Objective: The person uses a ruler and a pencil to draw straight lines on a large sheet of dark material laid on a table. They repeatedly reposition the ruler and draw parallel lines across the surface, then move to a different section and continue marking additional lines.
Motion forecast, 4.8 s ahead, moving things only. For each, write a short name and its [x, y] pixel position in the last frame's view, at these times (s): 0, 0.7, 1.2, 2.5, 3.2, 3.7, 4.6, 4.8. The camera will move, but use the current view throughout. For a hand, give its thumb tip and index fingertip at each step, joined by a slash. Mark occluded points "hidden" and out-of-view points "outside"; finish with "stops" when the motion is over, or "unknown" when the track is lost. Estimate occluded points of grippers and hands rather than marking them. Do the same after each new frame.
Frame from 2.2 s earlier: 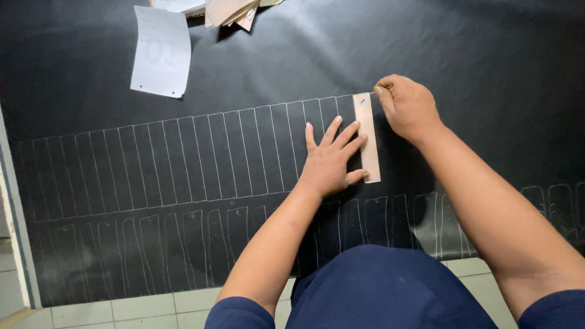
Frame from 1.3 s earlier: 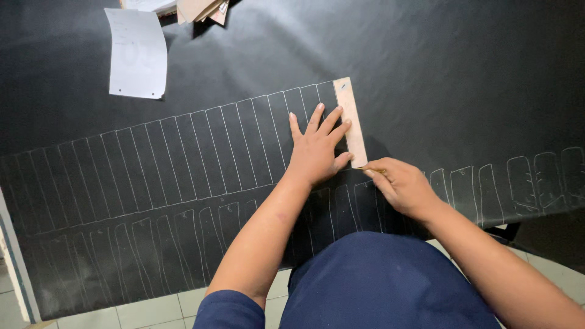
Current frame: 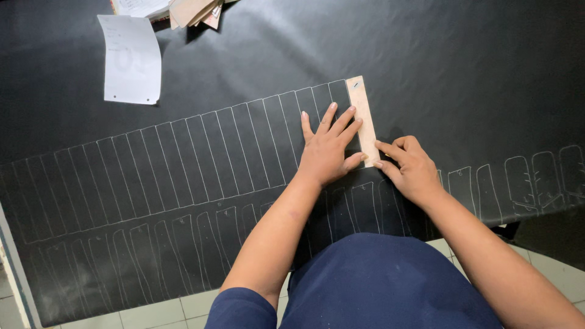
tan rectangular ruler strip: [363, 122] [363, 121] [363, 120] [364, 120] [366, 119] [372, 118] [419, 108] [419, 110]
thin yellow pencil: [387, 155] [371, 77] [372, 69] [385, 163] [440, 131] [438, 128] [445, 121] [443, 124]
left hand: [363, 158]/[360, 120] [364, 158]/[359, 121] [364, 158]/[359, 120] [364, 155]/[359, 119] [368, 146]/[354, 109] [368, 145]/[361, 109] [368, 145]/[358, 113] [376, 145]/[377, 113]
right hand: [378, 164]/[378, 144] [376, 70]/[370, 74] [372, 64]/[373, 64] [386, 163]/[384, 163] [435, 138]/[440, 131] [430, 134]/[432, 125] [433, 134]/[444, 129] [426, 135]/[440, 117]

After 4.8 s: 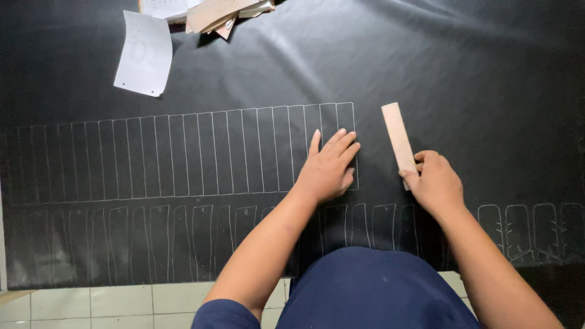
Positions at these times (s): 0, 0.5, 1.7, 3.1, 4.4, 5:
tan rectangular ruler strip: [399, 146] [366, 147] [364, 145] [365, 145] [382, 146] [382, 144]
thin yellow pencil: [420, 164] [389, 170] [382, 170] [378, 108] [399, 175] [398, 177]
left hand: [352, 172]/[356, 142] [360, 175]/[360, 139] [362, 179]/[363, 144] [365, 179]/[363, 144] [378, 177]/[376, 139] [376, 175]/[377, 140]
right hand: [403, 171]/[419, 156] [379, 179]/[377, 153] [376, 182]/[374, 154] [377, 111]/[376, 107] [393, 186]/[395, 167] [387, 189]/[392, 164]

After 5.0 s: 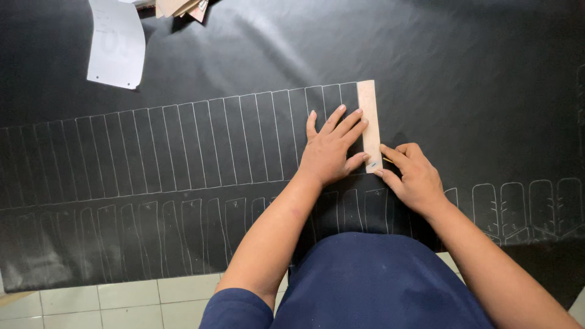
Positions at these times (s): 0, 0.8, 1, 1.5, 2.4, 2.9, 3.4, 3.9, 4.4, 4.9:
tan rectangular ruler strip: [370, 126] [370, 126] [370, 126] [370, 126] [370, 127] [389, 126] stops
thin yellow pencil: [388, 160] [381, 75] [376, 74] [381, 78] [383, 175] [407, 159] [406, 160] [405, 160] [402, 81] [401, 72]
left hand: [366, 159]/[366, 122] [368, 163]/[368, 127] [368, 163]/[367, 126] [369, 164]/[367, 127] [366, 161]/[369, 127] [383, 161]/[384, 122] stops
right hand: [378, 172]/[382, 147] [381, 71]/[376, 73] [376, 70]/[371, 73] [382, 79]/[383, 79] [385, 180]/[380, 174] [398, 170]/[402, 148] [396, 170]/[401, 149] [397, 171]/[400, 149] [409, 76]/[402, 78] [405, 63]/[404, 67]

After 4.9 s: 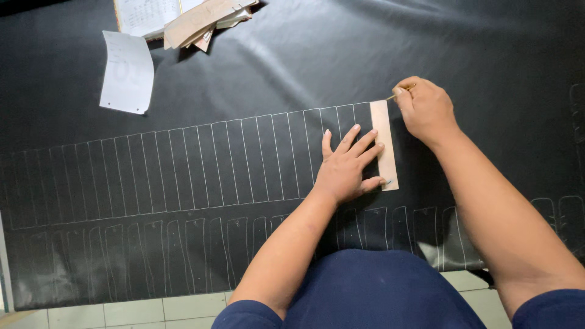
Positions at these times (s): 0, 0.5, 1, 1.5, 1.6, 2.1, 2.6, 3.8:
tan rectangular ruler strip: [385, 145] [385, 145] [386, 146] [403, 142] stops
thin yellow pencil: [395, 95] [408, 178] [409, 193] [426, 176] [426, 178] [427, 180] [425, 177] [411, 94]
left hand: [383, 183]/[381, 145] [383, 183]/[381, 144] [382, 180]/[382, 145] [399, 178]/[397, 140] [399, 177]/[397, 139] [399, 180]/[398, 144] [399, 179]/[396, 142] [402, 180]/[403, 147]
right hand: [398, 88]/[397, 90] [412, 180]/[410, 175] [409, 196]/[405, 191] [417, 186]/[420, 167] [415, 188]/[419, 167] [414, 190]/[418, 173] [409, 190]/[415, 164] [416, 86]/[414, 89]

